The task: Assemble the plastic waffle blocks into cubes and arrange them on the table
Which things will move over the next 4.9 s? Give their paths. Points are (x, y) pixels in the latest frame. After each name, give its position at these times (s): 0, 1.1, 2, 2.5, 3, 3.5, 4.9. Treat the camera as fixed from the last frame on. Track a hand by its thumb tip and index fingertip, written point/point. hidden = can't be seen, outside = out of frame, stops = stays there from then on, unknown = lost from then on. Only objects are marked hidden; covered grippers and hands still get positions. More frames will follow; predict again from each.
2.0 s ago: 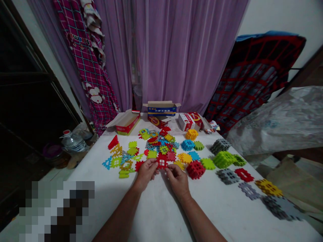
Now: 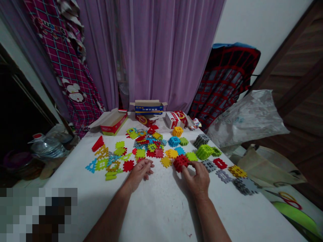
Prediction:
red waffle tile with window: hidden hidden (139, 155) (147, 159) (151, 160) (155, 162) (182, 160)
left hand: (151, 163)/(152, 164) (145, 147)/(147, 142) (143, 158)/(142, 155) (145, 159)/(142, 159) (148, 159)/(146, 163) (152, 161)/(151, 164) (138, 156)/(137, 157)
right hand: (185, 165)/(188, 165) (154, 164)/(153, 169) (151, 165)/(153, 153) (151, 165)/(150, 160) (153, 169)/(155, 163) (157, 168)/(160, 164) (185, 167)/(185, 168)

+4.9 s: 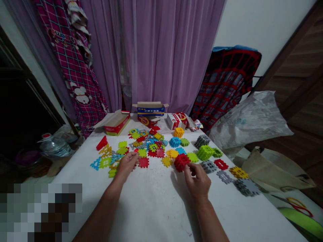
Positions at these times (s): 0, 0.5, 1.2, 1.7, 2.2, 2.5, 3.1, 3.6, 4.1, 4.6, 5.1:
solid red waffle tile: (143, 162) (144, 162) (152, 166) (152, 167) (152, 167) (152, 167) (152, 167) (152, 168) (152, 168) (152, 167) (156, 146)
solid red waffle tile: (160, 153) (160, 153) (160, 153) (160, 153) (159, 155) (147, 161) (147, 162) (151, 166) (151, 166) (152, 165) (156, 144)
left hand: (140, 155)/(139, 156) (144, 168)/(145, 162) (148, 163)/(148, 165) (157, 156)/(155, 149) (154, 153)/(155, 151) (142, 160)/(144, 159) (144, 169)/(147, 158) (151, 175)/(150, 163) (151, 175)/(150, 165) (152, 174)/(149, 165) (156, 151)/(152, 144)
right hand: (185, 166)/(185, 167) (154, 172)/(152, 174) (161, 166)/(161, 171) (200, 158)/(197, 166) stops

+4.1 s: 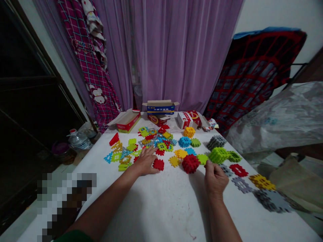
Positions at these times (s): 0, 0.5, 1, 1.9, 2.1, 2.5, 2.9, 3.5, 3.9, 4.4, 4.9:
solid red waffle tile: (159, 166) (159, 165) (164, 144) (178, 133) hidden hidden hidden hidden hidden hidden hidden
solid red waffle tile: (158, 164) (159, 163) (164, 142) (178, 132) stops
solid red waffle tile: (139, 160) (139, 160) (139, 160) (139, 160) (139, 160) (139, 160) (139, 160) (144, 161) (140, 157) (140, 157) (153, 141)
left hand: (158, 172)/(157, 162) (159, 172)/(157, 162) (164, 149)/(161, 142) (176, 133)/(172, 130) (161, 135)/(161, 133) (138, 149)/(140, 146) (138, 165)/(138, 157) (142, 160)/(144, 162) (142, 156)/(141, 153) (140, 164)/(138, 155) (152, 146)/(151, 138)
right hand: (208, 160)/(205, 168) (207, 160)/(205, 167) (208, 160)/(205, 169) (208, 160)/(205, 170) (201, 162)/(199, 171) (171, 168)/(173, 179) (156, 175)/(160, 185) (157, 170)/(161, 180) (157, 170)/(161, 180) (159, 169)/(163, 180) (163, 168)/(167, 178)

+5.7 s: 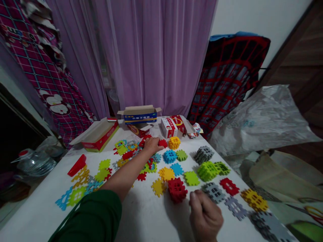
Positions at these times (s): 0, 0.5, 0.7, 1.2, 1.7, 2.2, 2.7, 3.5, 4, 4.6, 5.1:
lime green waffle tile with window: (126, 179) (126, 179) (126, 179) (126, 179) (127, 177) (127, 176) (140, 192) (142, 193) (142, 194) (142, 194) hidden
lime green waffle tile with window: (143, 167) (143, 167) (143, 167) (143, 167) (143, 167) hidden hidden hidden hidden (140, 183) (141, 192)
left hand: (164, 147)/(159, 142) (163, 148)/(160, 143) (164, 148)/(160, 143) (148, 150)/(148, 147) (141, 176)/(141, 162) (132, 174)/(134, 175) (135, 197)/(135, 185) (143, 196)/(142, 182) (152, 169)/(152, 168) (139, 184)/(137, 182) (135, 192)/(134, 190)
right hand: (190, 193)/(192, 212) (199, 181)/(195, 195) (198, 180)/(195, 194) (198, 178)/(194, 192) stops

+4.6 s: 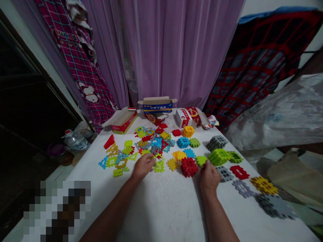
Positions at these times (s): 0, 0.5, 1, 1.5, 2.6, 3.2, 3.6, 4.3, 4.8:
lime green waffle tile with window: (157, 159) (158, 165) stops
solid lime green waffle tile: (145, 153) (145, 153) (145, 153) (145, 153) (145, 153) (145, 153) (145, 153) (138, 159) (137, 160)
left hand: (157, 159)/(154, 158) (153, 164)/(152, 164) (155, 162)/(156, 161) (159, 159)/(164, 161) (157, 173)/(156, 161) (144, 161)/(143, 153) (145, 159)/(144, 152) (133, 158)/(134, 157) (137, 163)/(136, 156)

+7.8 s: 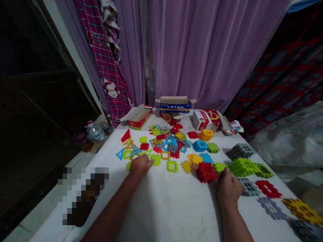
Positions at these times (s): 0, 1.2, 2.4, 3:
solid lime green waffle tile: (156, 161) (155, 160) (158, 163) (204, 197)
solid lime green waffle tile: (155, 159) (155, 158) (158, 161) (204, 195)
left hand: (152, 161)/(149, 162) (155, 164)/(155, 154) (158, 167)/(158, 153) (200, 201)/(200, 177)
right hand: (225, 167)/(220, 175) (227, 168)/(220, 176) (234, 179)/(227, 190) (211, 204)/(211, 191)

